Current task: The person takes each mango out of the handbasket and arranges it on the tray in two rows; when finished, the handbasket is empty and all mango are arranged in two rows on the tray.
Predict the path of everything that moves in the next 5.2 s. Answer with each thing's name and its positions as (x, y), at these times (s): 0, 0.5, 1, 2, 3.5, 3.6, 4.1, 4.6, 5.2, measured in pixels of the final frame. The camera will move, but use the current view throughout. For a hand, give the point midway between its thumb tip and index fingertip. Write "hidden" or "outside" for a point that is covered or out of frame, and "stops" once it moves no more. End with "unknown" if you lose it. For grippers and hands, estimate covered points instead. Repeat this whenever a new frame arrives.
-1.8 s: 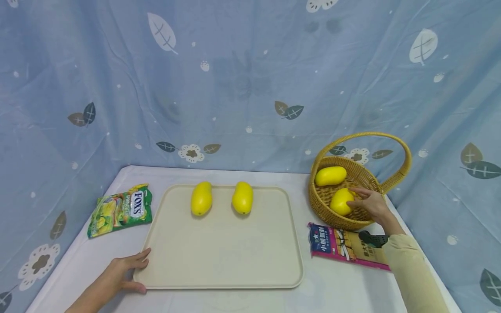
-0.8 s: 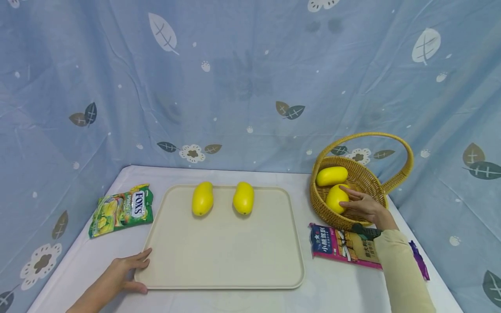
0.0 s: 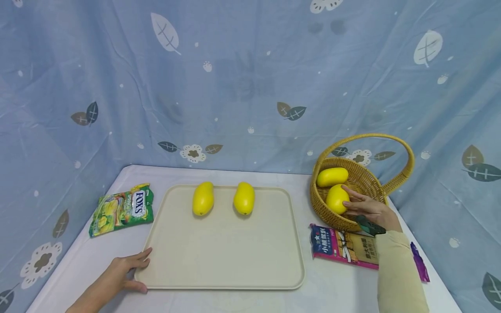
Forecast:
yellow mango: (337, 199) (340, 199) (345, 198) (335, 202) (274, 239) (271, 241) (252, 242) (231, 245) (205, 246)
right hand: (345, 195) (349, 194) (355, 193) (347, 198) (281, 235) (277, 236) (260, 238) (238, 240) (211, 241)

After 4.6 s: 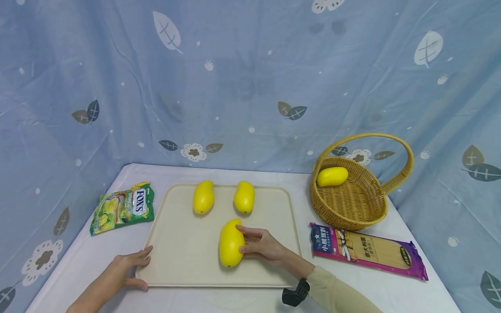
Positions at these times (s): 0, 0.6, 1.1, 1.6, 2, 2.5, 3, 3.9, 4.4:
yellow mango: (231, 243) (206, 244) (196, 243) stops
right hand: (238, 239) (211, 240) (200, 238) (203, 238) (202, 239) (203, 239) (225, 240) (327, 202) (361, 172)

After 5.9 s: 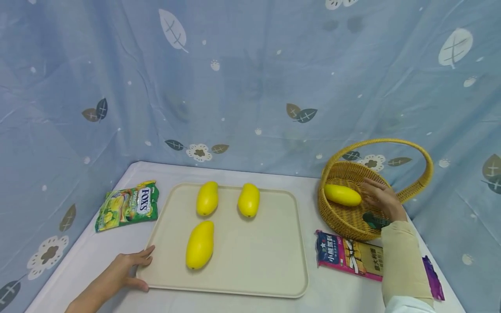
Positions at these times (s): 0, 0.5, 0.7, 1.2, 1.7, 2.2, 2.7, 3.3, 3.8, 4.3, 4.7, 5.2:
yellow mango: (343, 195) (342, 205) (340, 206) (341, 207) (344, 207) (352, 205) (348, 205) (339, 216) (325, 233) (305, 247) (291, 252) (267, 251)
right hand: (365, 181) (348, 195) (345, 202) (346, 205) (352, 203) (361, 200) (361, 201) (350, 212) (336, 230) (313, 244) (298, 250) (274, 248)

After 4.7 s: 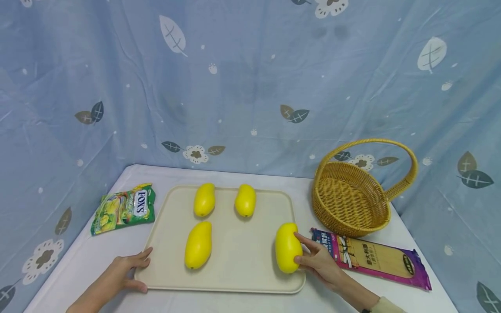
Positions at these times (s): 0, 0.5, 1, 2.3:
yellow mango: (288, 248) (265, 247) (246, 244) (245, 244)
right hand: (294, 247) (271, 245) (249, 242) (249, 242)

